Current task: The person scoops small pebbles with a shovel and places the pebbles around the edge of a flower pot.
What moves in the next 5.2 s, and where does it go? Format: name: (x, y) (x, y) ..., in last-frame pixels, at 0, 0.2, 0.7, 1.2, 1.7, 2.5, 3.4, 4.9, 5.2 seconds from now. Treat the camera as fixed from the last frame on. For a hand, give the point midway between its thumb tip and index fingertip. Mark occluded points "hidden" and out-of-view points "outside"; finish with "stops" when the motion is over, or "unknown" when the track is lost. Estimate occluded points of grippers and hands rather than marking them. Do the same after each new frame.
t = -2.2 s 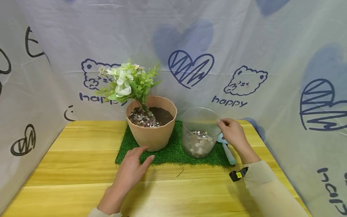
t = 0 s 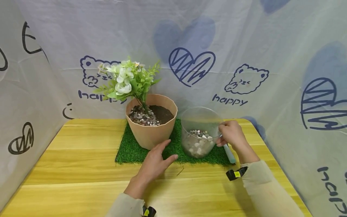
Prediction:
clear plastic tub of pebbles: (201, 133) (198, 135) (190, 146) (180, 156) (172, 165) (170, 167) (168, 167) stops
left hand: (173, 144) (173, 145) (171, 149) (162, 157) (155, 164) (151, 159) (149, 146) (146, 143) (146, 141)
right hand: (216, 126) (215, 127) (208, 134) (199, 143) (191, 153) (189, 151) (188, 153) (185, 152) (188, 152)

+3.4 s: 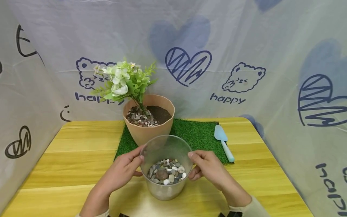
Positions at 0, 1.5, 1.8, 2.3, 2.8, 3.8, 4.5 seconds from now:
small light blue shovel: (223, 141) (223, 141) (223, 141) (223, 141) (220, 141) (219, 140) (216, 125)
right hand: (186, 153) (183, 152) (186, 152) (207, 144) (223, 144) (226, 151) (229, 132)

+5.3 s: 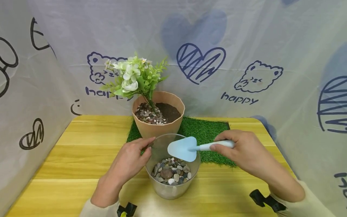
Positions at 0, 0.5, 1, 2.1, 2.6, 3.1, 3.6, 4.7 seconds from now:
small light blue shovel: (198, 148) (193, 149) (190, 151) (184, 156) (180, 159) (179, 158) (174, 159) (173, 163)
large reddish-brown pebble: (166, 173) (166, 173) (166, 173) (166, 173) (166, 173) (166, 173) (160, 177) (158, 178)
right hand: (210, 145) (196, 145) (194, 148) (185, 151) (183, 153) (180, 151) (179, 153) (179, 154)

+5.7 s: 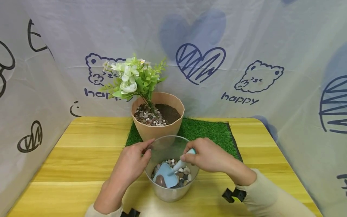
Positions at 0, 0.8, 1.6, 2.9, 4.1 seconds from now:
small light blue shovel: (174, 170) (181, 170) (191, 159) (193, 117) (184, 107)
large reddish-brown pebble: (160, 181) (163, 181) (171, 168) (172, 116) (161, 116)
right hand: (181, 157) (193, 154) (206, 145) (209, 108) (190, 104)

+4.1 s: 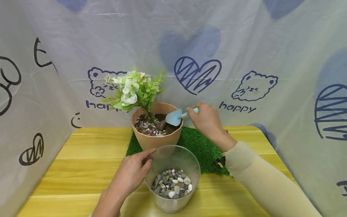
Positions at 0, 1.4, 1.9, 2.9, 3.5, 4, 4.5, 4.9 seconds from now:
small light blue shovel: (183, 116) (191, 136) (188, 157) (183, 170) (183, 173) (184, 173) (180, 178) (179, 180)
right hand: (189, 112) (205, 127) (190, 152) (186, 160) (183, 165) (185, 161) (180, 168) (179, 170)

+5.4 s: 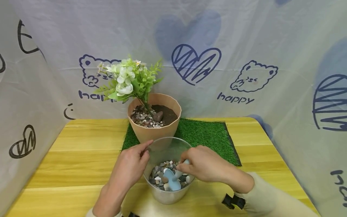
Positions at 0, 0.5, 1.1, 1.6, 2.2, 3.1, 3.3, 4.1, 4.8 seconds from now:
small light blue shovel: (177, 175) (176, 175) (175, 173) (178, 171) (181, 169) (186, 161) (190, 159) (193, 155) (192, 128)
scoopful of small mixed pebbles: (162, 183) (161, 183) (159, 181) (159, 179) (161, 177) (165, 168) (168, 165) (171, 160) (170, 129)
right hand: (177, 165) (179, 164) (182, 160) (188, 156) (194, 154) (200, 149) (203, 147) (208, 144) (207, 119)

